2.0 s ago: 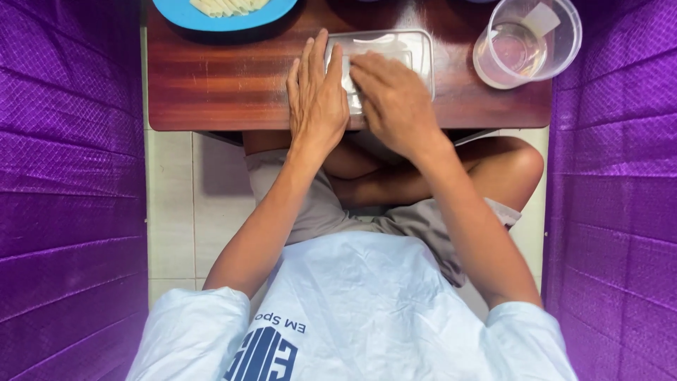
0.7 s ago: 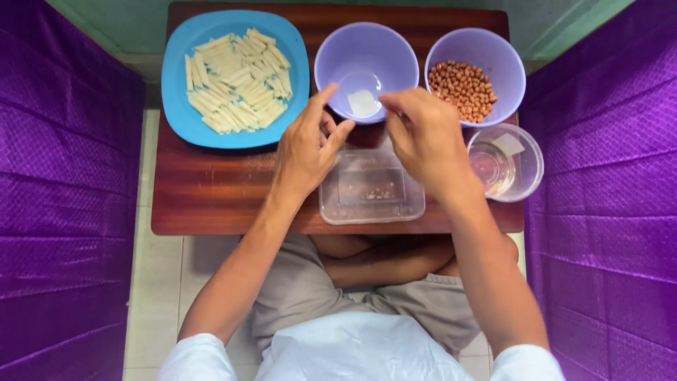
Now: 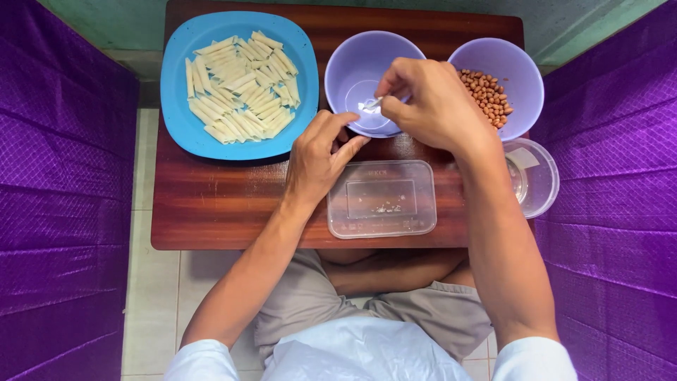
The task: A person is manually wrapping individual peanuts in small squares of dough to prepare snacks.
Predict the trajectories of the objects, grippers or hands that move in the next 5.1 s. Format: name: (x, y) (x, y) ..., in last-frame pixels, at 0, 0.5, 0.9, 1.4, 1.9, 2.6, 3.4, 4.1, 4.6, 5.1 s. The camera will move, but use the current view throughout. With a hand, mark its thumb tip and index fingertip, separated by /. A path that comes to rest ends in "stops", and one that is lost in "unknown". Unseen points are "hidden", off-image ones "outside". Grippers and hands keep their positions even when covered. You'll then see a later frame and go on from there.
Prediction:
small white dough square: (373, 104) (388, 183) (379, 197) (390, 197) (373, 184) (378, 199) (379, 201) (370, 198) (382, 196) (382, 196)
left hand: (366, 138)/(358, 119) (382, 189)/(380, 188) (375, 217)/(378, 202) (384, 203)/(378, 196) (361, 190)/(369, 179) (352, 190)/(364, 180) (322, 205)/(335, 208) (340, 205)/(353, 207) (370, 189)/(374, 182) (448, 131)/(456, 132)
right hand: (393, 105)/(383, 101) (391, 200)/(394, 168) (414, 193)/(417, 182) (410, 198)/(403, 194) (388, 198)/(388, 186) (399, 191)/(395, 185) (387, 197)/(389, 187) (383, 205)/(380, 196) (458, 183)/(452, 174) (480, 106)/(460, 108)

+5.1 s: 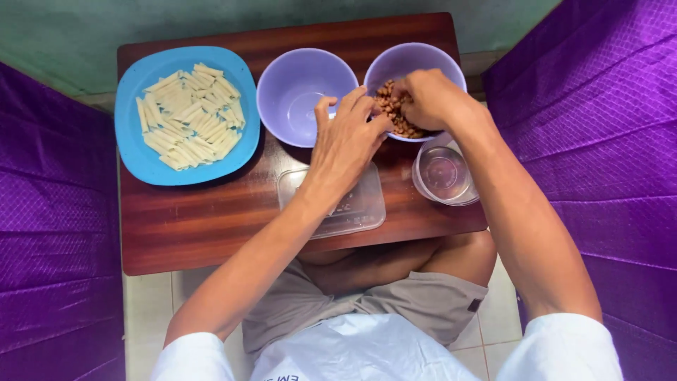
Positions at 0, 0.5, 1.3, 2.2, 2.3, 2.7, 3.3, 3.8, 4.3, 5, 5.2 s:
single reddish-brown peanut: hidden hidden hidden hidden hidden hidden hidden (369, 176) (328, 209) hidden hidden
left hand: (377, 133)/(384, 132) (378, 123)/(389, 111) (377, 120)/(386, 107) (384, 126)/(395, 115) (381, 125)/(392, 114) (376, 128)/(386, 117) (361, 138)/(371, 125) (324, 183)/(329, 175) (322, 216)/(322, 209) stops
right hand: (415, 103)/(400, 107) (450, 86)/(421, 91) (407, 105)/(394, 106) (409, 117)/(415, 112) (413, 115)/(417, 110) (398, 122)/(403, 116) (422, 85)/(436, 95) (370, 178)/(371, 174) (335, 211)/(333, 210) stops

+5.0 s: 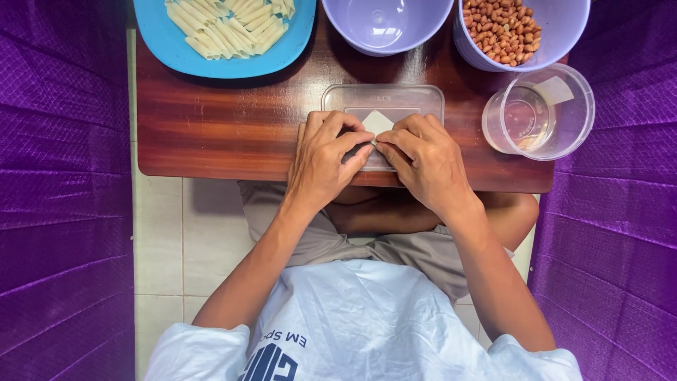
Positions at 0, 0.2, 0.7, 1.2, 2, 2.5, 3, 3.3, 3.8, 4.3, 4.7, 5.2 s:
left hand: (370, 148)/(371, 141) (370, 147)/(372, 138) (373, 143)/(372, 141) (375, 143)/(370, 143) (364, 135)/(367, 128) (368, 141)/(370, 136) stops

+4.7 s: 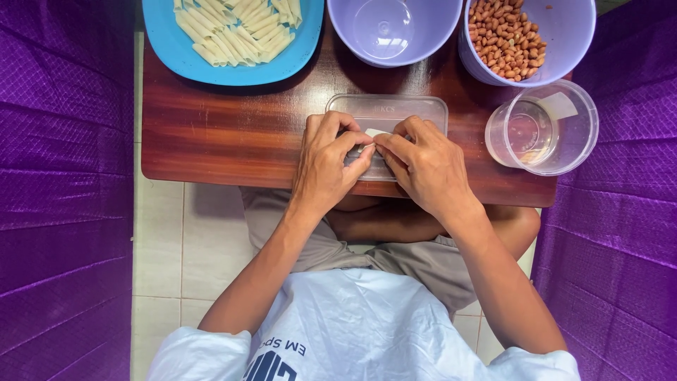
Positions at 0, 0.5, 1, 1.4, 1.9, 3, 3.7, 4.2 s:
small white dough square: (374, 137) (374, 137) (369, 139) (365, 142) (398, 148) (389, 150) (383, 161) (411, 126)
left hand: (372, 147)/(368, 144) (371, 147)/(369, 145) (369, 147)/(366, 135) (356, 133)/(356, 124) (376, 147)/(386, 133) (391, 159)/(387, 148) (396, 175)/(377, 159) (412, 144)/(405, 123)
right hand: (386, 146)/(383, 145) (386, 148)/(384, 145) (385, 144)/(383, 143) (380, 138)/(377, 138) (400, 150)/(393, 160) (400, 153)/(394, 151) (396, 168)/(382, 161) (414, 128)/(408, 127)

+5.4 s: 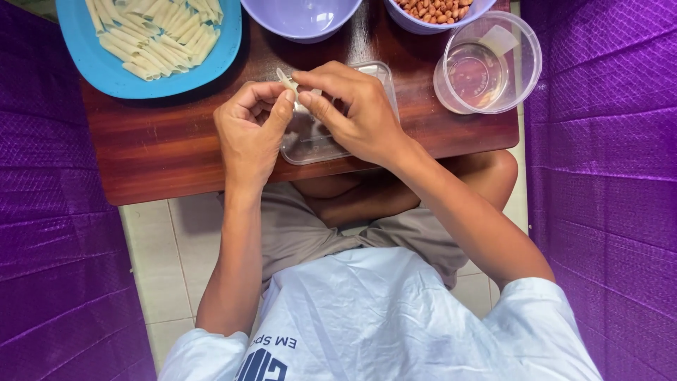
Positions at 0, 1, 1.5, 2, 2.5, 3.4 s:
small white dough square: (288, 85) (314, 95) (334, 108) (283, 77) (135, 55) hidden
left hand: (292, 91)/(291, 92) (319, 105)/(310, 93) (310, 103)/(309, 96) (274, 127)/(275, 122) (139, 102)/(97, 73) (148, 101)/(138, 93)
right hand: (301, 98)/(293, 75) (319, 104)/(317, 96) (336, 113)/(335, 110) (289, 90)/(289, 87) (143, 64)/(148, 63) (136, 61)/(143, 72)

